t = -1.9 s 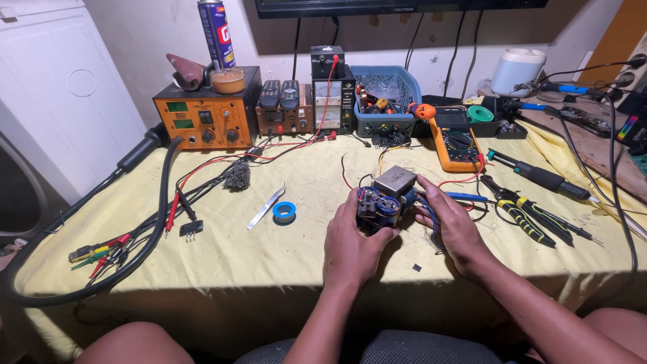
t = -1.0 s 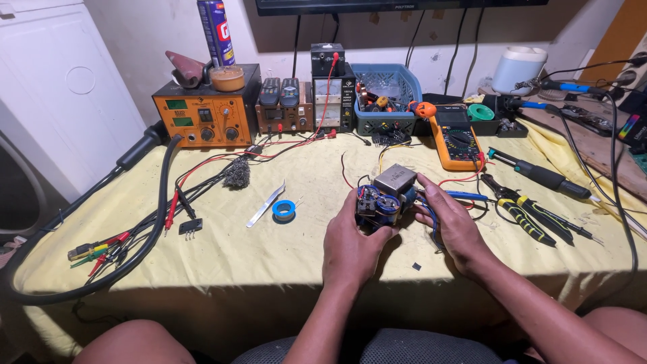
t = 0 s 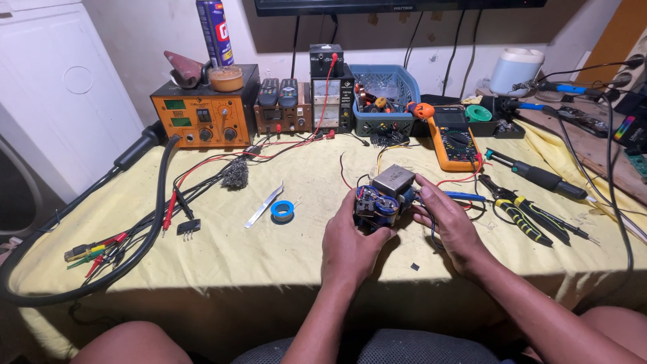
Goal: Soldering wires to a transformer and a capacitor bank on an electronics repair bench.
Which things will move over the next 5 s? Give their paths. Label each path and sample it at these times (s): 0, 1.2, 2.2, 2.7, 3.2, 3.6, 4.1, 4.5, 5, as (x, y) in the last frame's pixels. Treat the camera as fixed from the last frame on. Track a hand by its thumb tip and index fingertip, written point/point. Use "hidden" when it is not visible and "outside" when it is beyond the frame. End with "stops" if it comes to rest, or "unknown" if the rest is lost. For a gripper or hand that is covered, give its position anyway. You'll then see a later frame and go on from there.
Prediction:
metal transformer with blue winding: (394, 185) (399, 199) (397, 199) (397, 199) (397, 199) (397, 199) (392, 201) (385, 183) (388, 184)
blue capacitor bank: (375, 208) (334, 205) (336, 186) (389, 163) (407, 173) (362, 166) (337, 210) (354, 216) (374, 208)
left hand: (394, 231)/(361, 190) (352, 229)/(330, 193) (353, 205)/(339, 179) (385, 187)/(389, 141) (395, 186)/(415, 158) (372, 192)/(357, 152) (356, 230)/(323, 201) (370, 235)/(335, 208) (387, 229)/(355, 204)
right hand: (424, 186)/(417, 173) (415, 210)/(386, 170) (445, 219)/(439, 195) (442, 235)/(437, 216) (404, 215)/(428, 158) (442, 214)/(416, 155) (411, 217)/(382, 175) (382, 192)/(403, 174) (386, 173)/(391, 184)

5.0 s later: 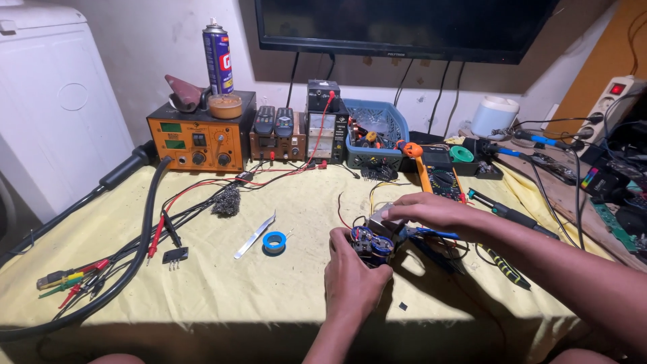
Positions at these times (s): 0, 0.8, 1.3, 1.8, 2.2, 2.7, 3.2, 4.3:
metal transformer with blue winding: (387, 224) (393, 225) (383, 233) (392, 222) (392, 215) (383, 207) stops
blue capacitor bank: (371, 246) (373, 249) (331, 243) (325, 244) (338, 247) (342, 247) (345, 242) (338, 241)
left hand: (383, 267)/(352, 240) (388, 271)/(356, 232) (351, 265)/(315, 232) (341, 269)/(315, 233) (347, 272)/(324, 235) (353, 275)/(326, 236) (361, 268)/(328, 230) (364, 247)/(316, 221)
right hand: (384, 213)/(387, 222) (407, 214)/(407, 206) (375, 248)/(386, 214) (419, 226)/(375, 200) (416, 215)/(371, 203) (406, 204)/(361, 190) (416, 191)/(406, 175) (390, 266)/(379, 261)

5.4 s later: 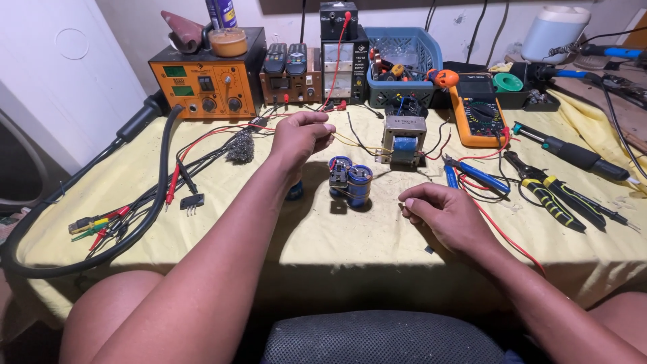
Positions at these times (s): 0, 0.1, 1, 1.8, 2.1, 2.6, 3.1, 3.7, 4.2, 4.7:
blue capacitor bank: (350, 181) (350, 181) (350, 181) (350, 181) (350, 181) (350, 181) (349, 183) (351, 177) (345, 163) (344, 162)
thin yellow wire lead: (352, 144) (351, 144) (364, 138) (363, 147) (369, 143) (371, 148) (377, 175) (379, 165) (367, 161) (359, 173)
left hand: (332, 127)/(327, 119) (333, 125)/(328, 116) (352, 119)/(352, 118) (361, 141)/(360, 147) (361, 142)/(364, 148) (362, 143)/(356, 135) (347, 209)/(318, 163) (339, 186)/(338, 160) (337, 171)/(330, 154) (335, 174)/(325, 152)
right hand: (410, 204)/(399, 199) (409, 205)/(398, 199) (410, 204)/(399, 199) (370, 149)/(364, 144) (375, 147)/(365, 147) (380, 152)/(372, 149) (378, 180)/(374, 175) (382, 171)/(380, 171) (373, 152)/(372, 153) (360, 179)/(358, 174)

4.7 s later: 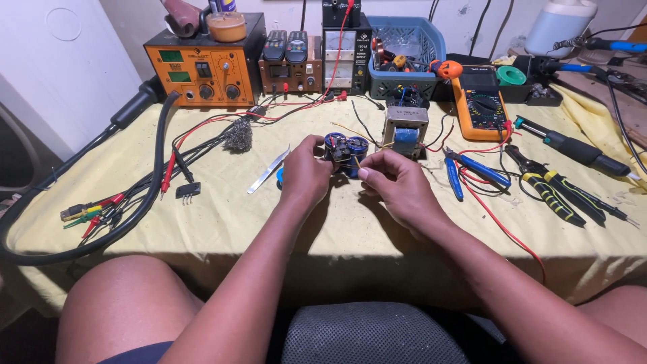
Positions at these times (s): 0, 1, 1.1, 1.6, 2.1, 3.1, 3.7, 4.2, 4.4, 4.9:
left hand: (334, 166)/(325, 143) (353, 167)/(359, 167) (354, 168)/(360, 169) (356, 171)/(364, 171) (350, 170)/(355, 174) (355, 167)/(358, 168) (369, 169)/(371, 168) (351, 171)/(358, 176) stops
right hand: (360, 171)/(359, 166) (361, 166)/(358, 161) (362, 159)/(358, 156) (363, 154)/(366, 162) (375, 170)/(372, 171) (387, 186)/(383, 183) (378, 159)/(375, 164) (443, 147)/(434, 157) (437, 171)/(431, 179) (435, 186)/(427, 194)

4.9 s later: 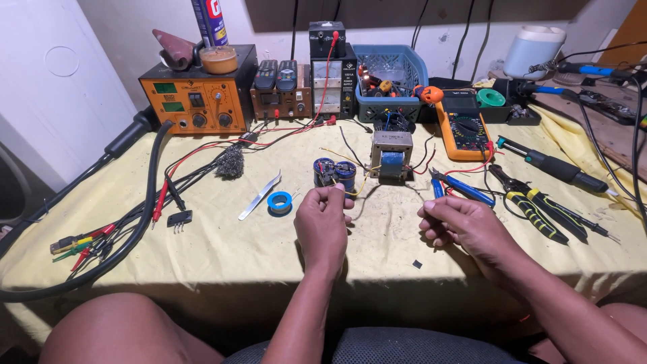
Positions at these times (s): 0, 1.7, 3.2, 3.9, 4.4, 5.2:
blue-handled soldering iron: (592, 70) (592, 35) (443, 167) (433, 159) (422, 150) (423, 149)
right hand: (422, 206)/(416, 214) (597, 42)/(585, 46) (403, 167)/(399, 164) (394, 158)/(388, 156) (389, 151)/(385, 151) (391, 150)/(385, 150)

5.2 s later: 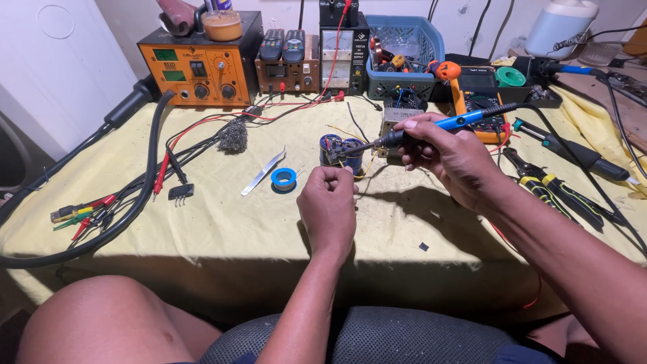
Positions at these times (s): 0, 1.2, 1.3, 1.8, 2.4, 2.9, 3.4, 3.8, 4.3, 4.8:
blue capacitor bank: (341, 153) (341, 153) (341, 153) (341, 153) (340, 156) (338, 157) (346, 159) (349, 158) (350, 155) (363, 161)
thin yellow wire lead: (358, 177) (360, 176) (359, 176) (364, 176) (372, 162) stops
blue-handled soldering iron: (443, 124) (438, 133) (436, 132) (468, 117) (531, 123) (550, 125) (559, 141) (537, 149) (513, 151) (522, 158)
left hand: (346, 172)/(353, 179) (342, 169)/(350, 174) (341, 167)/(347, 172) (349, 178)/(350, 182) (320, 172)/(328, 134) (318, 163)/(345, 142) (323, 154)/(349, 138) (318, 170)/(316, 168) (372, 176)/(332, 147) (374, 191)/(348, 150)
right hand: (408, 126)/(401, 126) (394, 133)/(387, 128) (392, 131)/(386, 128) (433, 100)/(423, 90) (495, 103)/(489, 92) (514, 105)/(507, 95) (525, 117)/(510, 109) (502, 131)/(498, 117) (486, 134)/(478, 117) (493, 141)/(485, 124)

